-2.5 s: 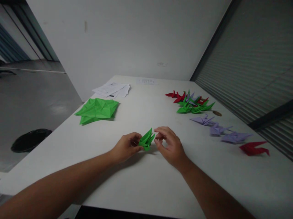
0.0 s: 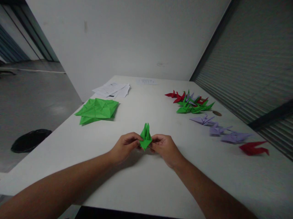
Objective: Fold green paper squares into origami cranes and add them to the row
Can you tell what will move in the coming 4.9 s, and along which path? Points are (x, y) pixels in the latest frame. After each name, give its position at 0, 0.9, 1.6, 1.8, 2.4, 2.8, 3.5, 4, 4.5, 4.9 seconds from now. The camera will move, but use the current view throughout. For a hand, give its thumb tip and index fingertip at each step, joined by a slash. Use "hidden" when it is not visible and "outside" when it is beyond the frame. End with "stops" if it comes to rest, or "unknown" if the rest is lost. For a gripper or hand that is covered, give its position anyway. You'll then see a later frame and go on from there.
left hand: (142, 142)/(142, 142) (142, 143)/(144, 144) (143, 142)/(137, 139) (143, 142)/(137, 139) (143, 142)/(137, 142) (144, 143)/(145, 144) (144, 142)/(142, 138) (142, 141)/(139, 140) (141, 140)/(140, 140) (144, 144)/(137, 139)
right hand: (146, 144)/(148, 143) (146, 143)/(148, 143) (146, 143)/(149, 145) (147, 142)/(149, 145) (146, 143)/(150, 146) (144, 149)/(147, 147) (148, 142)/(152, 138) (149, 140)/(149, 140) (151, 142)/(146, 143) (145, 145)/(148, 139)

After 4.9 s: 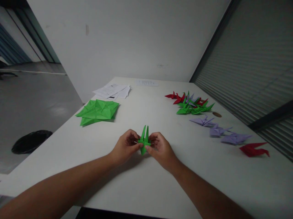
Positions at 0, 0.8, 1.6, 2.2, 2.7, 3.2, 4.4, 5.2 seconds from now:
green origami crane: (144, 142) (145, 142) (144, 142) (144, 142) (146, 152) (143, 141) (146, 149) (146, 149)
left hand: (144, 145)/(137, 141) (143, 143)/(138, 138) (144, 143)/(141, 141) (139, 139)/(142, 144) (144, 153)/(144, 144) (142, 143)/(140, 138) (147, 150)/(145, 143) (147, 150)/(145, 145)
right hand: (146, 146)/(148, 140) (147, 143)/(147, 146) (148, 142)/(149, 146) (146, 143)/(146, 144) (144, 151)/(144, 149) (145, 145)/(145, 144) (156, 142)/(154, 140) (155, 144)/(156, 142)

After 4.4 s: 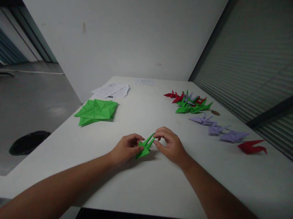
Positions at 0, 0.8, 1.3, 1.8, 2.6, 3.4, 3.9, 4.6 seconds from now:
right hand: (155, 140)/(153, 139) (154, 143)/(155, 141) (155, 143)/(155, 142) (156, 144)/(155, 146) (150, 143)/(151, 144) (150, 143)/(152, 145) (150, 142)/(152, 143) (149, 143)/(153, 140)

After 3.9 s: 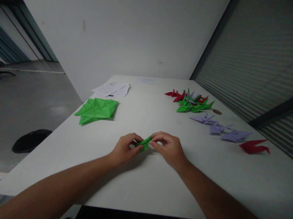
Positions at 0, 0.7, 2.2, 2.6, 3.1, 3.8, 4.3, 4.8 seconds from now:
right hand: (150, 142)/(152, 143) (149, 143)/(154, 139) (150, 141)/(155, 138) (151, 139)/(157, 138) (153, 135)/(158, 135) (150, 140)/(156, 137) (149, 146)/(152, 140) (147, 147)/(148, 139)

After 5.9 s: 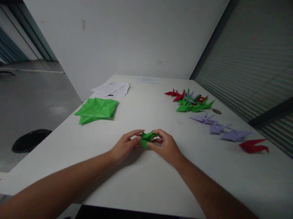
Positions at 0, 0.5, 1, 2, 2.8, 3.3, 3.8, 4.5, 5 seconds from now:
left hand: (142, 137)/(144, 132) (144, 143)/(143, 131) (145, 148)/(145, 132) (145, 149)/(146, 134) (138, 147)/(140, 130) (139, 150)/(140, 129) (138, 149)/(140, 131) (135, 145)/(141, 130) (141, 145)/(143, 130)
right hand: (148, 143)/(150, 136) (147, 146)/(148, 135) (147, 146)/(149, 136) (148, 147)/(147, 135) (152, 145)/(148, 136) (153, 146)/(148, 136) (155, 145)/(148, 134) (155, 143)/(150, 130) (152, 145)/(147, 135)

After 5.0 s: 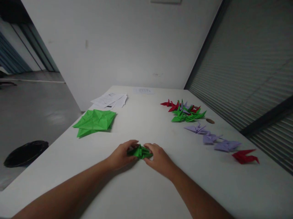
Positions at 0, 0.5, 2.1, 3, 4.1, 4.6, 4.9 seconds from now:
green origami crane: (140, 152) (144, 150) (156, 141) (184, 123) stops
creased green paper square: (96, 120) (96, 120) (96, 120) (96, 120) (94, 119) (93, 117) (103, 110)
left hand: (136, 158)/(139, 142) (140, 155)/(139, 150) (137, 151)/(137, 153) (136, 153)/(136, 157) (108, 131)/(109, 126) (95, 120)/(96, 121) (83, 101)/(85, 108)
right hand: (146, 158)/(142, 148) (143, 161)/(143, 150) (156, 142)/(157, 141) (186, 122)/(187, 123) (156, 153)/(154, 155) (166, 147)/(165, 148) (167, 142)/(168, 139)

